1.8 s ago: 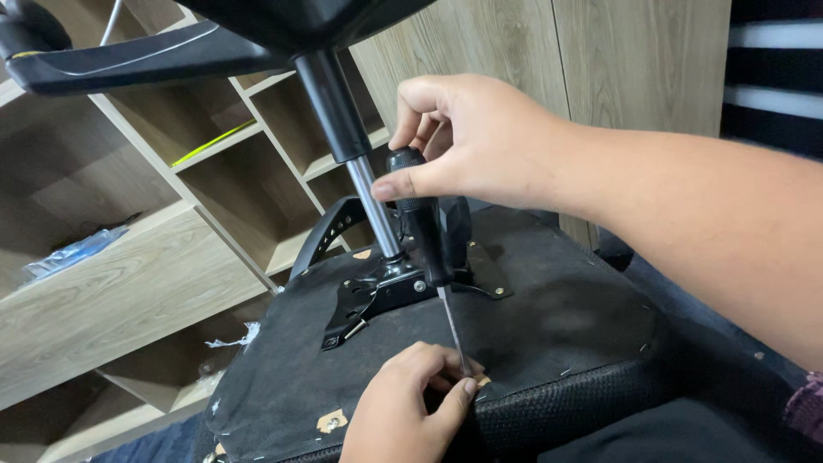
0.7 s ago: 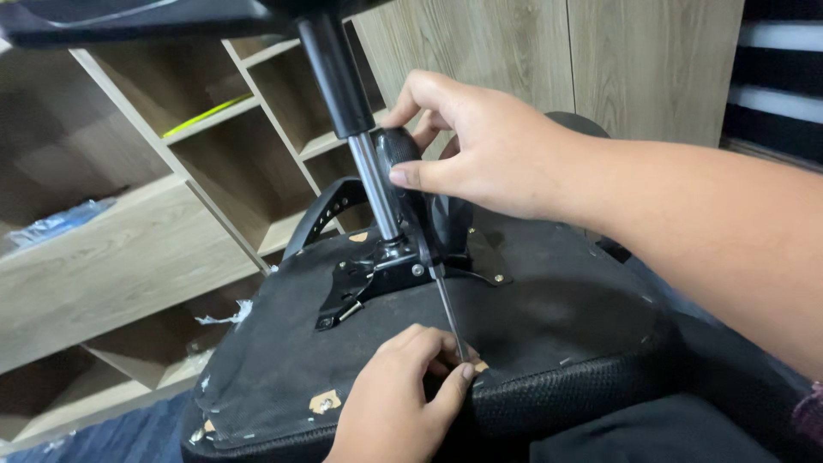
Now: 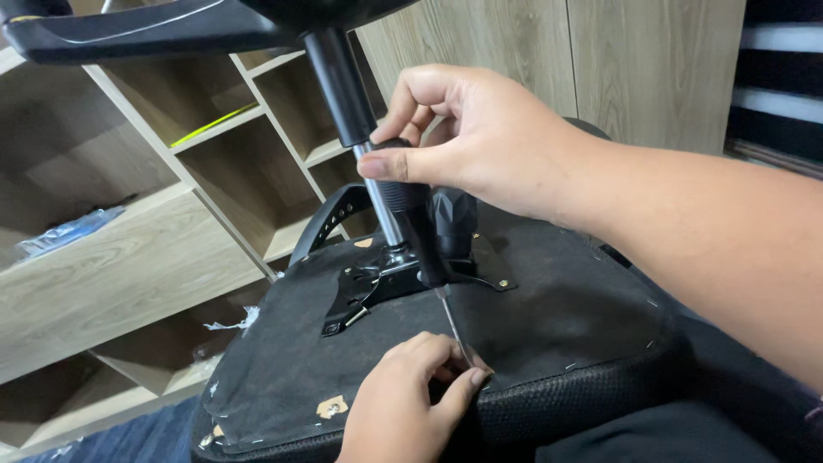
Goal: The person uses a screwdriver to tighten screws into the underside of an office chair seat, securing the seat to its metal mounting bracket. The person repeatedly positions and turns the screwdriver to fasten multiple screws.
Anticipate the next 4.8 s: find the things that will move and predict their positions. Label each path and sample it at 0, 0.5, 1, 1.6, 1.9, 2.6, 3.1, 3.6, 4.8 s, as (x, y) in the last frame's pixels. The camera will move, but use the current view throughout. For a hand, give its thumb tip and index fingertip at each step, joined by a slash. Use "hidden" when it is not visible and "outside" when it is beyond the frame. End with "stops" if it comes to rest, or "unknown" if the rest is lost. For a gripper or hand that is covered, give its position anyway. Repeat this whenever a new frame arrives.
black-handled screwdriver: (422, 238) (426, 234) (421, 232) (425, 236) (417, 241) (435, 225) (420, 244) (426, 238) (417, 240)
left hand: (481, 377)/(468, 363) (475, 370)/(474, 358) (478, 367)/(473, 353) (481, 374)/(470, 360) (473, 371)/(453, 351) (468, 353)/(452, 325) (438, 210)/(390, 173) (432, 198)/(386, 165) (434, 254)/(425, 236)
right hand: (373, 167)/(385, 154) (382, 146)/(398, 146) (400, 141)/(382, 140) (388, 176)/(410, 153) (388, 162)/(383, 157) (411, 139)/(409, 141) (397, 144)/(380, 147) (382, 145)/(380, 148) (403, 212)/(361, 163)

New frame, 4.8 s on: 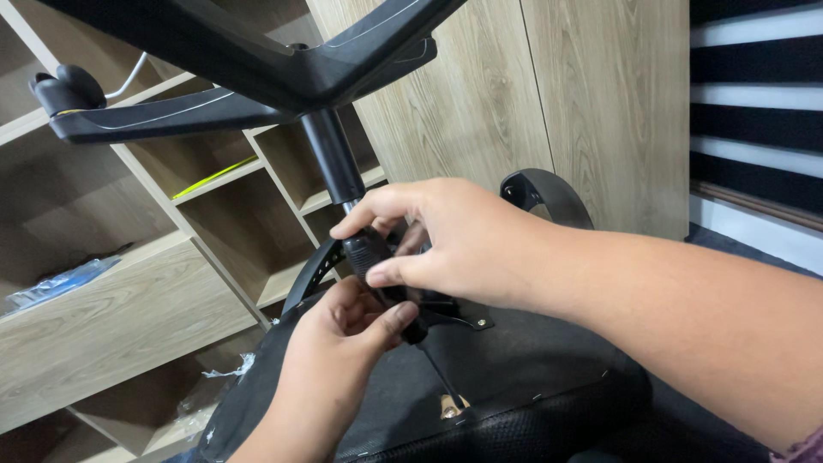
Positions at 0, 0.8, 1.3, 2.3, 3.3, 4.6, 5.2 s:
black-handled screwdriver: (392, 298) (383, 301) (382, 299) (381, 299) (359, 309) (364, 301) (375, 304)
left hand: (410, 307)/(403, 290) (397, 307)/(390, 278) (397, 302)/(386, 274) (396, 308)/(387, 276) (389, 312)/(365, 301) (385, 310)/(377, 290) (399, 315)/(389, 289)
right hand: (375, 280)/(340, 241) (380, 279)/(325, 229) (380, 275)/(329, 233) (377, 276)/(329, 233) (441, 418)/(440, 403) (449, 411)/(449, 406) (443, 417)/(456, 405)

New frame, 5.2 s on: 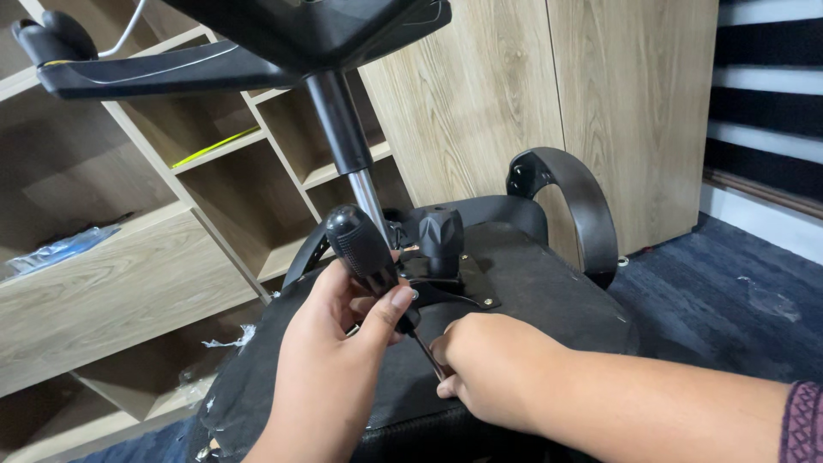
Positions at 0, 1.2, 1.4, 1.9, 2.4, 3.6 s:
black-handled screwdriver: (381, 277) (372, 280) (369, 279) (363, 280) stops
left hand: (406, 289)/(396, 263) (378, 295)/(381, 250) (373, 293)/(375, 245) (378, 295)/(376, 259) (377, 293)/(377, 258) (371, 280)/(300, 199)
right hand: (445, 395)/(458, 383) (440, 397)/(453, 383) (442, 392)/(455, 378) (454, 383)/(454, 381) (448, 388)/(457, 381) (418, 353)/(402, 341)

